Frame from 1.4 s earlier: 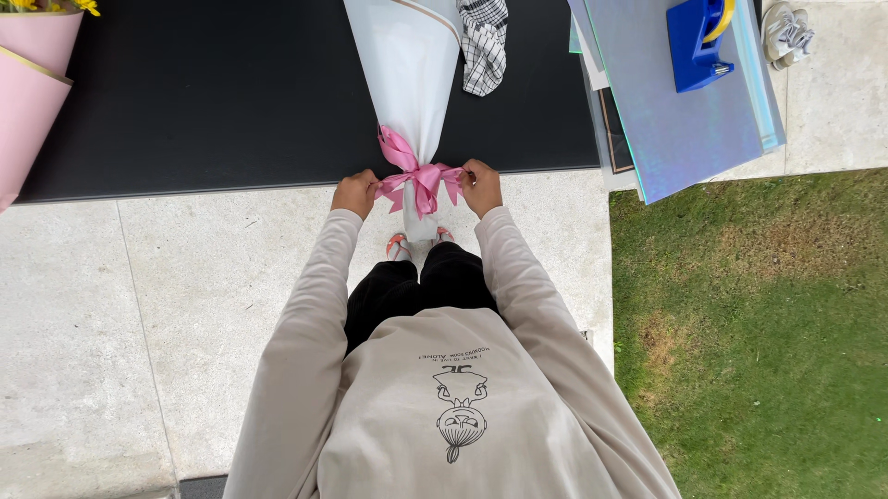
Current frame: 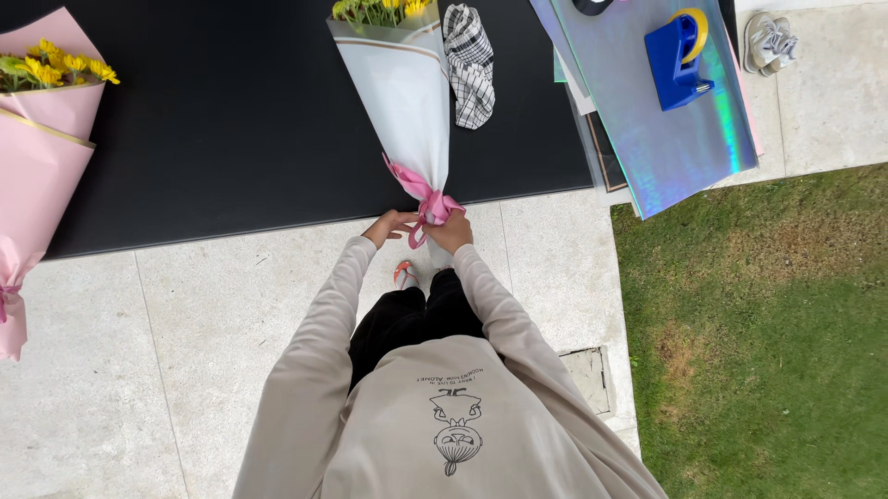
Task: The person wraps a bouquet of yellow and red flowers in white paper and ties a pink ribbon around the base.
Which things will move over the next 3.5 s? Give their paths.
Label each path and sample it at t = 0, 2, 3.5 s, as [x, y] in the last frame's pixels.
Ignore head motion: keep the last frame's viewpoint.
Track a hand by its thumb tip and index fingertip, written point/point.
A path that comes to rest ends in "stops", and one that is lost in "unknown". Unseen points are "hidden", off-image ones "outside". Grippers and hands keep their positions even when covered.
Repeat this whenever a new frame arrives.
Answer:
bouquet of yellow and red flowers in white paper: [407, 100] [368, 207] [151, 406]
pink ribbon: [430, 204] [451, 321] [285, 421]
right hand: [418, 230]/[440, 212] [431, 324]/[438, 294] outside

